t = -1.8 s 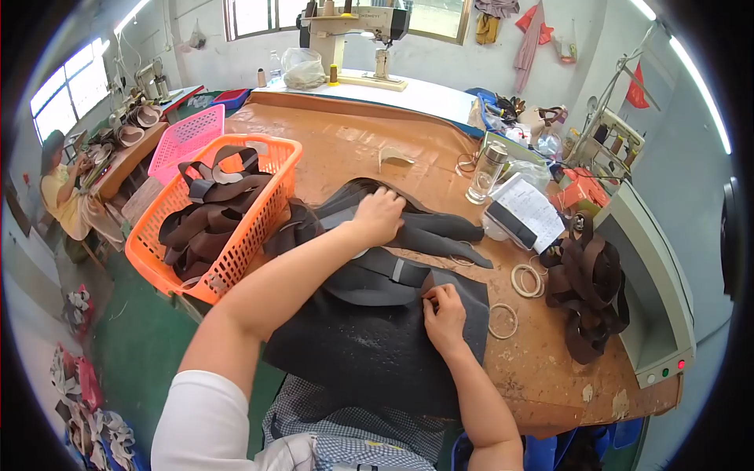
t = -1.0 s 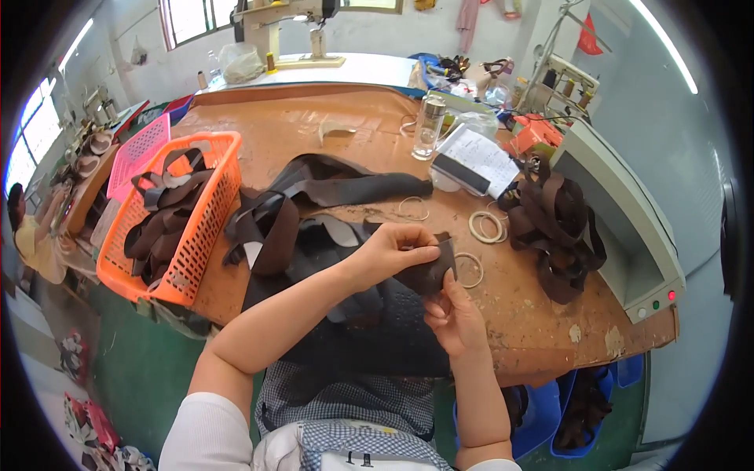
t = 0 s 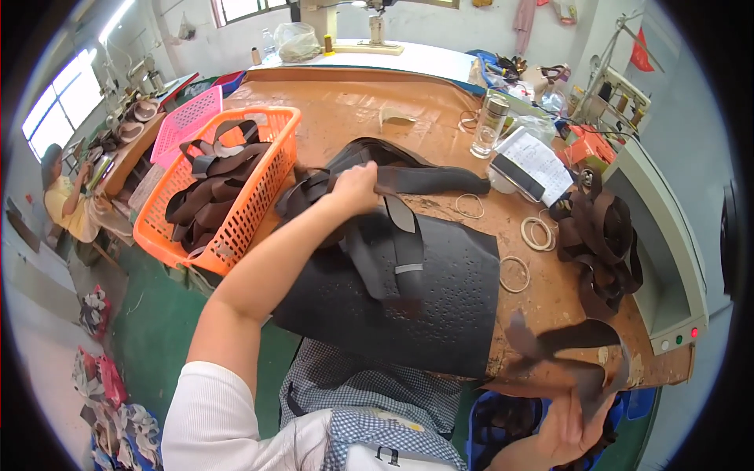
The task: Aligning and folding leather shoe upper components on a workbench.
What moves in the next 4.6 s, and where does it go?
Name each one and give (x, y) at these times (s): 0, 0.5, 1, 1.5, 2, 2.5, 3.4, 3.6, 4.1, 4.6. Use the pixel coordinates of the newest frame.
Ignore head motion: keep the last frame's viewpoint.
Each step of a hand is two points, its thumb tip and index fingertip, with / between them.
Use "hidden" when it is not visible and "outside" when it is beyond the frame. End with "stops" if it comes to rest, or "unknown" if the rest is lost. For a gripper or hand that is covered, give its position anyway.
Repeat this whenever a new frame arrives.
brown leather shoe upper loop with grey lining: (383, 250) (445, 259) (409, 289) (407, 288) (407, 288) (412, 290) (407, 302) (408, 299) (405, 296) (393, 298)
left hand: (371, 192)/(369, 180) (415, 266)/(419, 233) (392, 339)/(390, 326) (396, 336)/(400, 319) (394, 334)/(401, 317) (390, 333)/(395, 322) (391, 338)/(392, 330) (391, 338)/(395, 329) (386, 336)/(399, 320) (386, 341)/(402, 324)
right hand: (606, 384)/(615, 354) (426, 297)/(421, 288) (416, 329)/(412, 312) (421, 333)/(416, 319) (420, 332)/(417, 316) (413, 335)/(410, 319) (433, 333)/(433, 306) (431, 322)/(440, 304) (421, 312)/(427, 303) (416, 313)/(423, 305)

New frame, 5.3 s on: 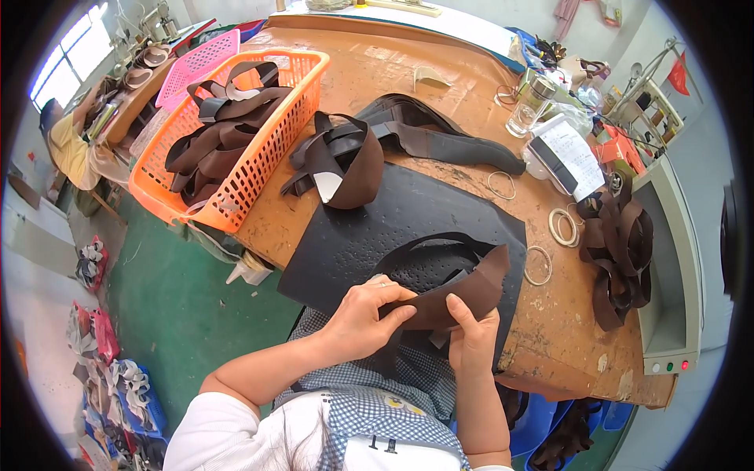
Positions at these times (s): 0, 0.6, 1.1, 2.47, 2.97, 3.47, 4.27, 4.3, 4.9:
brown leather shoe upper loop with grey lining: (450, 294) (444, 300) (438, 308) (409, 305) (410, 302) (408, 285) (382, 289) stops
left hand: (409, 312)/(413, 300) (408, 318)/(413, 304) (405, 324)/(407, 313) (409, 334)/(407, 324) (418, 325)/(414, 320) (412, 309)/(414, 299) (415, 314)/(414, 307) stops
right hand: (452, 300)/(459, 286) (426, 317)/(434, 298) (454, 306)/(460, 295) (445, 311)/(457, 295) (452, 310)/(458, 300) (457, 303)/(465, 289) (438, 312)/(450, 306) (438, 311)/(450, 306) (443, 309)/(450, 301)

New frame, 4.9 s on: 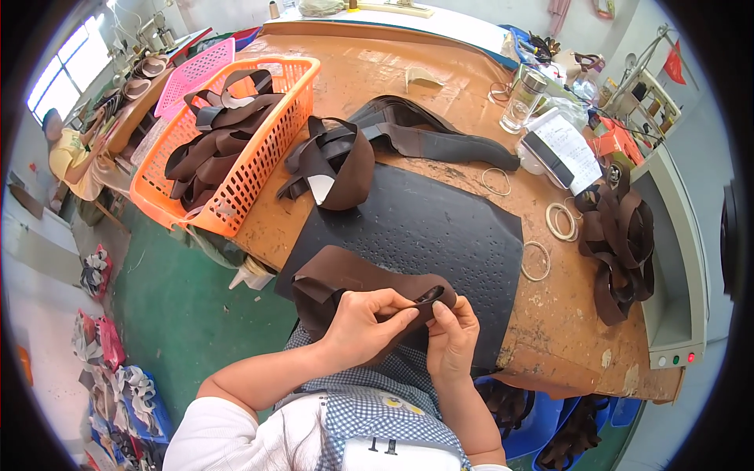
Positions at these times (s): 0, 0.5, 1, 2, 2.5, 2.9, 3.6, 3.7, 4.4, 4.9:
brown leather shoe upper loop with grey lining: (375, 286) (372, 284) (370, 288) (415, 239) (448, 259) (432, 251) (407, 263) (416, 265) (401, 271) (392, 268)
left hand: (411, 314)/(408, 309) (410, 315)/(411, 305) (411, 319)/(414, 306) (369, 307)/(372, 294) (425, 329)/(427, 314) (411, 227)/(421, 197) (402, 283)/(429, 265) (415, 291)/(429, 269) (400, 317)/(413, 292) (393, 321)/(402, 297)
right hand: (437, 306)/(443, 298) (441, 304)/(445, 299) (441, 302)/(446, 301) (533, 183)/(532, 174) (435, 318)/(449, 288) (442, 328)/(450, 320) (416, 343)/(430, 331) (416, 338)/(432, 328) (405, 338)/(419, 325) (398, 340)/(410, 329)

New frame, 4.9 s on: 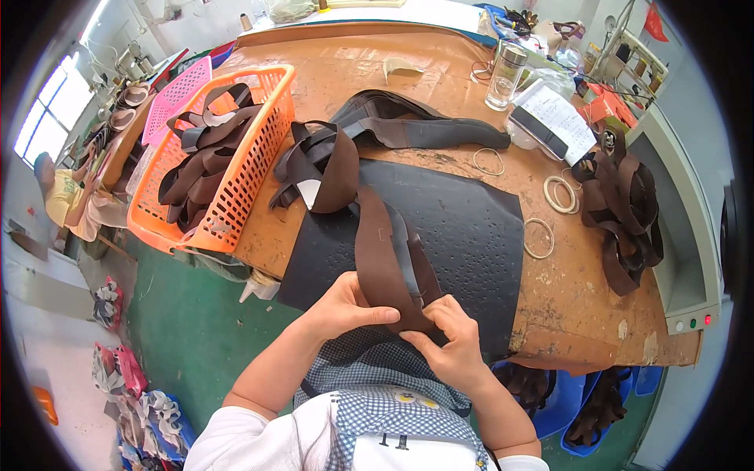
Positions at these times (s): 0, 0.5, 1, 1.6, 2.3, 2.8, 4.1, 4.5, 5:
brown leather shoe upper loop with grey lining: (389, 264) (393, 259) (394, 256) (402, 251) (400, 253) (411, 252) (406, 259) (404, 262) (410, 276)
left hand: (395, 318)/(403, 292) (398, 308)/(403, 292) (400, 301)/(404, 289) (408, 294)/(411, 279) (412, 296)/(412, 282) (417, 299)/(421, 282) (397, 284)/(398, 275) (396, 285)/(393, 277) (413, 313)/(411, 303)
right hand: (404, 335)/(414, 323) (409, 330)/(416, 320) (416, 323)/(418, 316) (429, 315)/(437, 316) (436, 314)/(441, 312) (433, 315)/(432, 299) (420, 316)/(416, 298) (417, 316)/(414, 298) (425, 296)/(425, 299)

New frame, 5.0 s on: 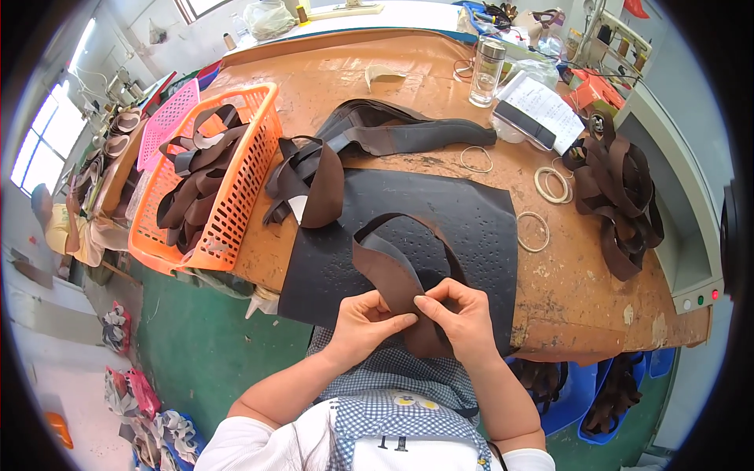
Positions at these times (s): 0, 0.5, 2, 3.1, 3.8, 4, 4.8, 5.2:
brown leather shoe upper loop with grey lining: (403, 280) (401, 283) (415, 294) (418, 295) (426, 291) (424, 290) (426, 254) (414, 266)
left hand: (409, 316)/(406, 307) (391, 292)/(388, 284) (387, 288)/(386, 280) (383, 280)/(381, 277) (394, 281)/(390, 278) (392, 278)/(398, 270) (396, 335)/(408, 320) (406, 351)/(418, 332)
right hand: (419, 300)/(420, 302) (415, 313)/(419, 314) (415, 304)/(417, 300) (412, 300)/(414, 299) (404, 302)/(409, 302) (411, 296)/(416, 296) (456, 309)/(448, 288) (447, 339)/(445, 318)

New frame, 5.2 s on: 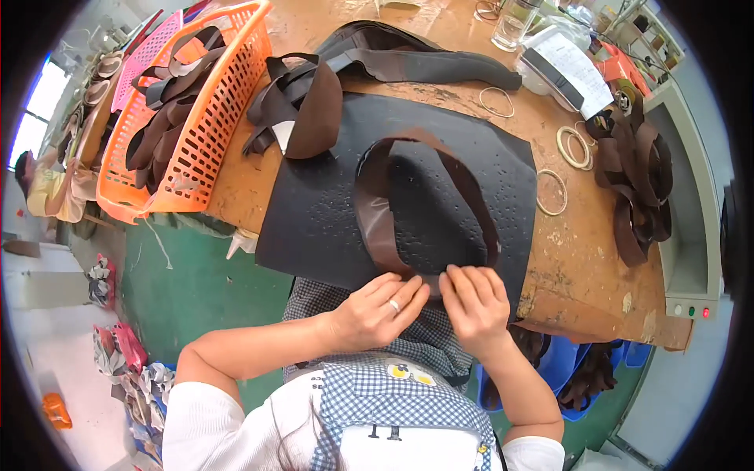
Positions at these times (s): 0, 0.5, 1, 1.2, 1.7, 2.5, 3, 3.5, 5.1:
brown leather shoe upper loop with grey lining: (418, 212) (437, 207) (435, 206) (436, 207) (396, 264) (415, 281) (418, 280) (417, 298) (400, 225)
left hand: (401, 311)/(417, 291) (423, 305)/(434, 289) (419, 311)/(434, 293) (425, 305)/(439, 291) (426, 284)/(439, 261) (436, 300)/(452, 279) (426, 294)/(446, 270) (439, 288)/(453, 268) (410, 260)/(422, 247)
right hand: (449, 302)/(449, 277) (457, 299)/(464, 282) (453, 313)/(453, 293) (448, 307)/(452, 293) (462, 310)/(456, 289) (469, 288)/(475, 270) (461, 292)/(469, 266) (469, 293)/(468, 275) (460, 263)/(462, 250)

